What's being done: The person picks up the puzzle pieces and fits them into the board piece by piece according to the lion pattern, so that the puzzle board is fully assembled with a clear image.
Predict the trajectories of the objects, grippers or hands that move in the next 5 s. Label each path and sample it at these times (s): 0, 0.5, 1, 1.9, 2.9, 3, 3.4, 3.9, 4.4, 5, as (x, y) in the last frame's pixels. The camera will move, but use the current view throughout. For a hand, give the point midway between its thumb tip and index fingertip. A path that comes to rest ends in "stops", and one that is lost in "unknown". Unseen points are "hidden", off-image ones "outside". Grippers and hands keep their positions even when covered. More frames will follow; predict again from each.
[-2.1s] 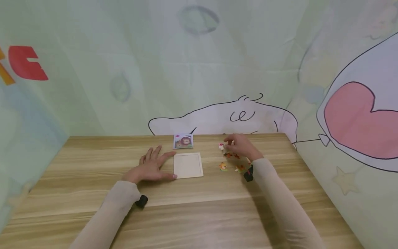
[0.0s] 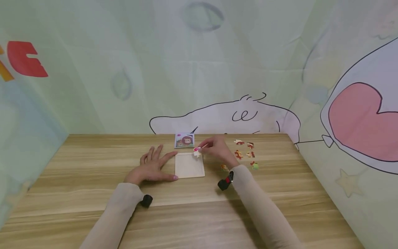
white puzzle piece with pink spot: (197, 151) (187, 157) (184, 157) (181, 159) stops
white puzzle piece with red mane arc: (239, 142) (239, 142) (239, 142) (239, 142) (239, 142) (239, 142) (238, 142) (238, 141) (239, 141) (223, 144)
right hand: (192, 149) (184, 153) (180, 154) (178, 155) (198, 143) (203, 142) (224, 139) (231, 142) (232, 141) (217, 144)

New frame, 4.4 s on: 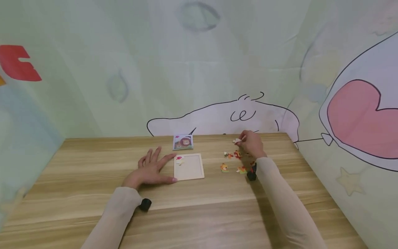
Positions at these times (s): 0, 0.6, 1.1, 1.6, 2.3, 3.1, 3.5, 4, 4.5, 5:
white puzzle piece with red mane arc: (238, 141) (221, 145) (203, 151) (189, 158) stops
right hand: (231, 142) (215, 144) (197, 150) (184, 154) (182, 156) (181, 156) (180, 156) (178, 158) (181, 150) (198, 143)

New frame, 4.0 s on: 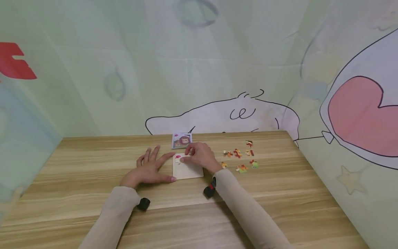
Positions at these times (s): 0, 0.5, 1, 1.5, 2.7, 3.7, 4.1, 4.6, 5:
puzzle piece with dark brown corner: (249, 143) (249, 143) (249, 143) hidden (249, 143) (249, 142) (248, 142) (238, 141) (228, 143)
right hand: (177, 157) (180, 149) (197, 142) (222, 134) (241, 140) (243, 142) (242, 142) (231, 139) (221, 140)

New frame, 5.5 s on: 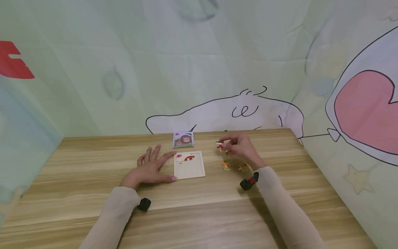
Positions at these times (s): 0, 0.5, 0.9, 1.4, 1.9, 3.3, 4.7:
puzzle piece with dark brown corner: (220, 145) (209, 150) (202, 154) (198, 155) stops
right hand: (213, 143) (202, 148) (197, 150) (193, 152) (191, 154) (189, 154) (197, 148)

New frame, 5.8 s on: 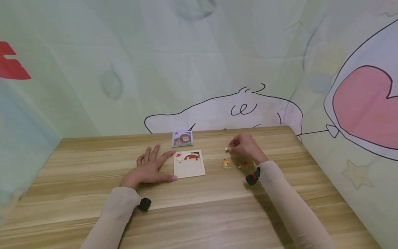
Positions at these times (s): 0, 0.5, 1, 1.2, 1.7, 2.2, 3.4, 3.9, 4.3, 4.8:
green, white and orange puzzle piece: (229, 149) (228, 149) (228, 149) (226, 148) (221, 145) (214, 147) (195, 156) (189, 159) (184, 162) (181, 164)
right hand: (221, 148) (222, 151) (222, 150) (222, 149) (215, 145) (207, 146) (191, 153) (185, 156) (180, 157) (176, 159)

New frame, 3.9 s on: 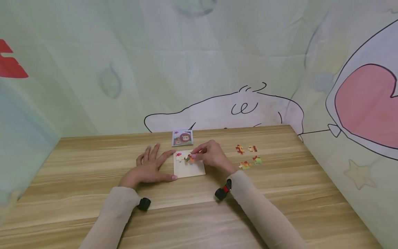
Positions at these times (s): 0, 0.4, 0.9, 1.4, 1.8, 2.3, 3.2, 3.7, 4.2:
green, white and orange puzzle piece: (189, 159) (184, 162) (181, 163) stops
right hand: (185, 155) (180, 157) (176, 159) (175, 159) (176, 160) (178, 155) (202, 146) (209, 144) (217, 142)

